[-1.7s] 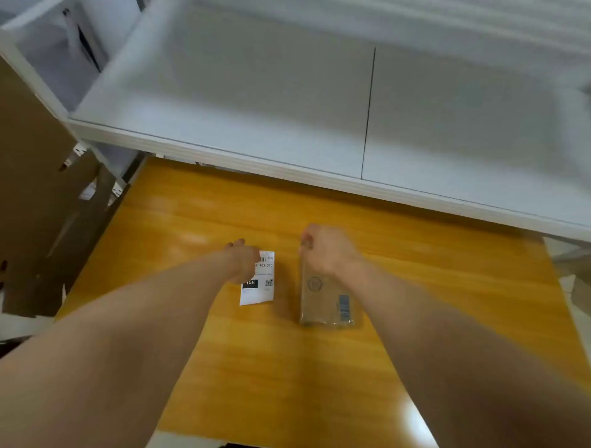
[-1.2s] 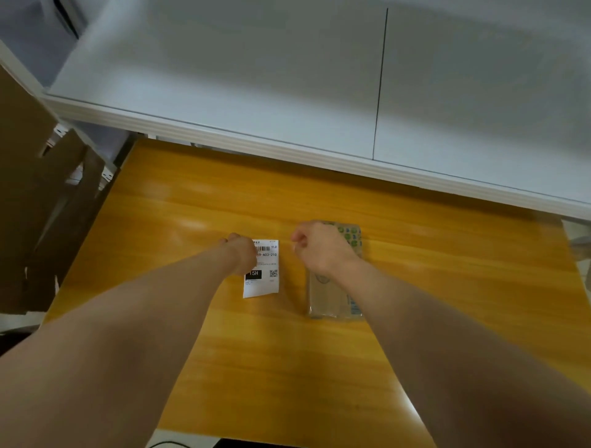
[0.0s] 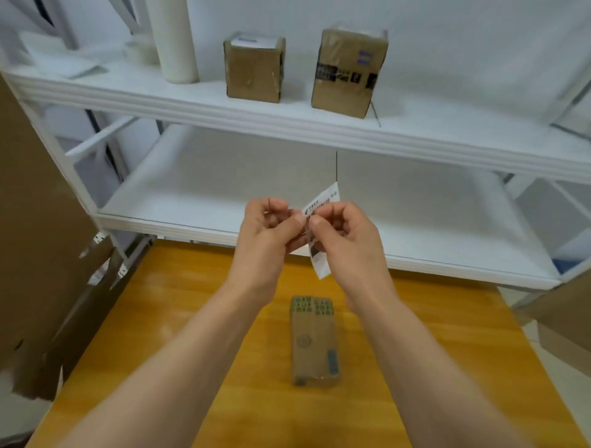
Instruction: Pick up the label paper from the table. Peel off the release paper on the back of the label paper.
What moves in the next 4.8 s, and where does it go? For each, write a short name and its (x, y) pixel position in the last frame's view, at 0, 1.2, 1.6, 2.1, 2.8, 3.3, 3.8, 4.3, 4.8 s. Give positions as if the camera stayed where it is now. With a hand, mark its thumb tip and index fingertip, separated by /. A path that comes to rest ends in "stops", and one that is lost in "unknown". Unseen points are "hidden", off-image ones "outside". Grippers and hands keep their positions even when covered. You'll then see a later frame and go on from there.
white printed shipping label: (320, 226) (388, 207) (384, 206) (386, 211) (403, 203) (408, 208) (412, 203) (401, 207) (395, 217)
glossy blank release paper: hidden hidden hidden hidden hidden hidden (391, 196) (379, 200) (362, 203)
left hand: (300, 221)/(290, 208) (363, 210)/(370, 192) (379, 212)/(371, 196) (369, 217)/(371, 218) (389, 205)/(366, 172) (383, 207)/(389, 180) (388, 198)/(402, 202) (385, 198)/(392, 205) (356, 200)/(343, 161)
right hand: (314, 218)/(312, 217) (408, 201)/(375, 212) (402, 194)/(369, 210) (398, 196)/(366, 220) (392, 208)/(382, 225) (405, 206)/(388, 217) (395, 213)/(384, 217) (390, 209)/(376, 219) (391, 216)/(376, 222)

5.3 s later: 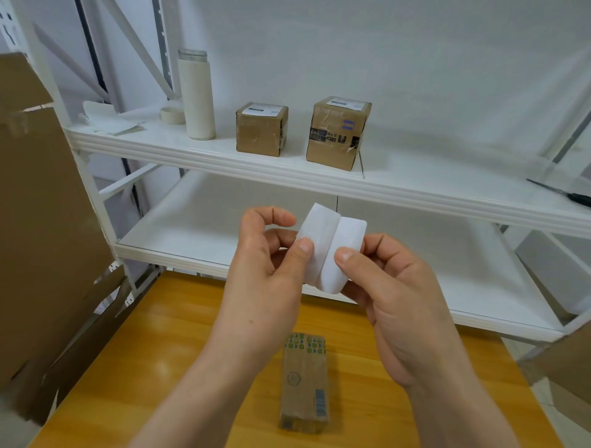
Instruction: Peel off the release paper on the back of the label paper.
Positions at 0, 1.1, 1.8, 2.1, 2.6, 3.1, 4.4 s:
white printed shipping label: (343, 251) (336, 248) (327, 241) (338, 245) (344, 250) (354, 250) (361, 242)
glossy blank release paper: (315, 240) (297, 237) (299, 229) (303, 231) (305, 239) (312, 237) (299, 201)
left hand: (309, 237)/(300, 218) (314, 243)/(318, 223) (315, 235)/(322, 230) (318, 242)/(322, 234) (324, 246)/(325, 244) (341, 252)/(332, 238) (322, 223)/(314, 190)
right hand: (339, 255)/(333, 253) (334, 254)/(326, 248) (313, 258)/(322, 248) (313, 256)/(318, 230) (319, 251)/(315, 245) (338, 249)/(340, 234) (351, 240)/(353, 225)

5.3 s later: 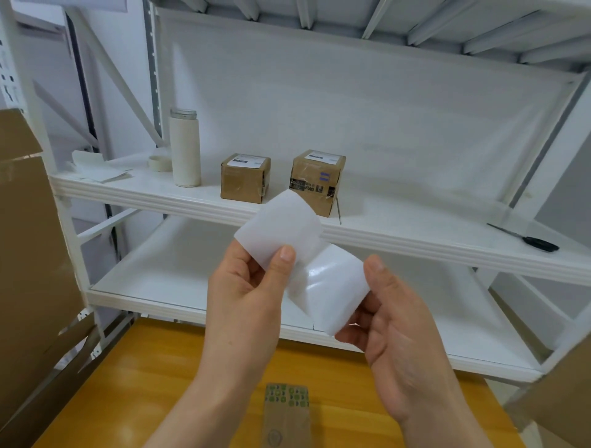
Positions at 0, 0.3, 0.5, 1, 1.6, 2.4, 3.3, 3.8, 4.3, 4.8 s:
white printed shipping label: (331, 286) (331, 296) (325, 303) (322, 308) (318, 295) (315, 315) (311, 291) (316, 271) (317, 274) (319, 277)
glossy blank release paper: (279, 231) (295, 244) (299, 247) (321, 263) (317, 290) (325, 271) (275, 245) (273, 246) (253, 246) (267, 252)
left hand: (291, 251)/(289, 225) (302, 267)/(299, 236) (302, 271)/(301, 241) (317, 283)/(316, 254) (308, 308)/(303, 262) (313, 295)/(314, 272) (272, 243)/(287, 252) (273, 252)/(281, 245) (257, 248)/(264, 239) (257, 251)/(273, 255)
right hand: (365, 254)/(337, 270) (362, 255)/(334, 275) (337, 269)/(344, 266) (321, 284)/(318, 261) (326, 304)/(325, 288) (315, 303)/(321, 257) (311, 305)/(317, 279) (314, 291)/(305, 266) (322, 292)/(327, 269) (325, 292)/(329, 274)

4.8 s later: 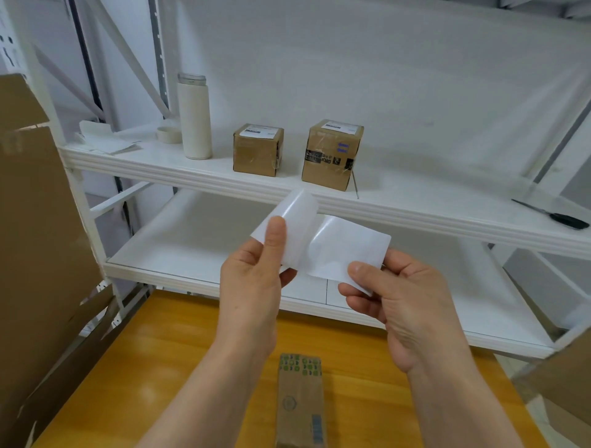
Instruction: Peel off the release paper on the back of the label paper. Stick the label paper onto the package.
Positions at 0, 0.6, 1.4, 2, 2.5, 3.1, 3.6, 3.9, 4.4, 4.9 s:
white printed shipping label: (345, 251) (344, 248) (330, 250) (310, 268) (306, 279) (288, 303) (284, 330) (284, 337) (282, 329) (308, 304)
glossy blank release paper: (290, 224) (278, 227) (262, 225) (243, 246) (228, 263) (251, 337) (246, 388) (241, 404) stops
left hand: (282, 222)/(296, 228) (307, 250)/(300, 229) (274, 236)/(274, 223) (254, 254)/(240, 235) (239, 285)/(204, 241) (246, 349)/(234, 316) (233, 393)/(234, 361) (218, 407)/(213, 386) (238, 369)/(224, 334) (295, 329)/(290, 301)
right hand: (350, 267)/(355, 248) (348, 263)/(350, 245) (341, 268)/(344, 249) (324, 281)/(327, 262) (313, 290)/(316, 271) (296, 315)/(297, 298) (287, 338)/(295, 324) (286, 344)/(296, 331) (285, 337)/(294, 323) (306, 314)/(304, 304)

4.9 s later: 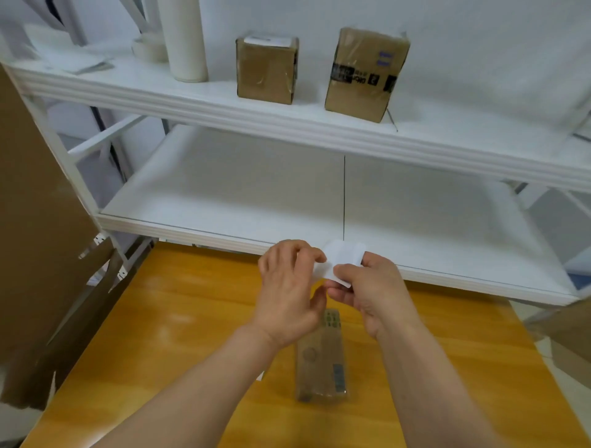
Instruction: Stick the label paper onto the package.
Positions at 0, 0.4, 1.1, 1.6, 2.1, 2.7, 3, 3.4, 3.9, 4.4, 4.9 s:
white printed shipping label: (340, 260) (362, 244) (344, 246) (353, 236) (366, 233) (372, 248) (367, 266) (347, 302) (330, 332) (324, 342) (322, 347)
left hand: (324, 288)/(318, 257) (323, 263)/(338, 245) (330, 226)/(318, 223) (334, 218)/(317, 228) (351, 236)/(358, 208) (360, 276)/(359, 213) (358, 291)/(354, 232) (332, 321)/(332, 273) (312, 345)/(316, 317) (308, 347)/(311, 326) (306, 349)/(309, 330)
right hand: (337, 271)/(334, 260) (352, 246)/(349, 244) (365, 246)/(364, 242) (365, 260)/(362, 219) (378, 255)/(381, 209) (384, 272)/(385, 226) (379, 288)/(380, 247) (360, 318)/(360, 288) (343, 350)/(339, 326) (338, 356)/(333, 335) (334, 360)/(332, 339)

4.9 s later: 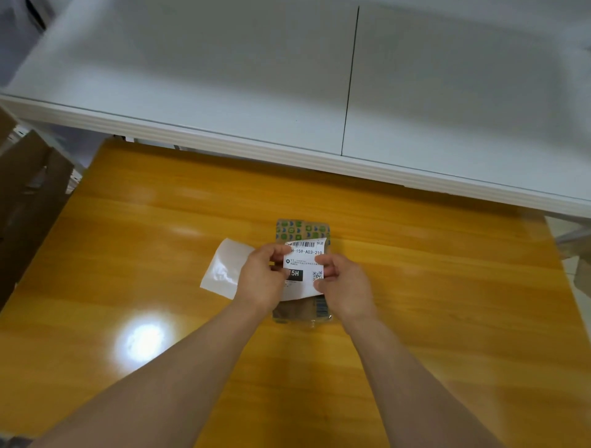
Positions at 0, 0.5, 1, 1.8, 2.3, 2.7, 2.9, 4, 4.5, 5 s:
right hand: (317, 283)/(317, 259) (322, 285)/(317, 262) (323, 282)/(320, 260) (325, 283)/(317, 262) (325, 283)/(316, 262) (326, 283)/(316, 263) (327, 283)/(317, 263) (320, 289)/(314, 263) (322, 285)/(309, 255) (314, 281)/(306, 245)

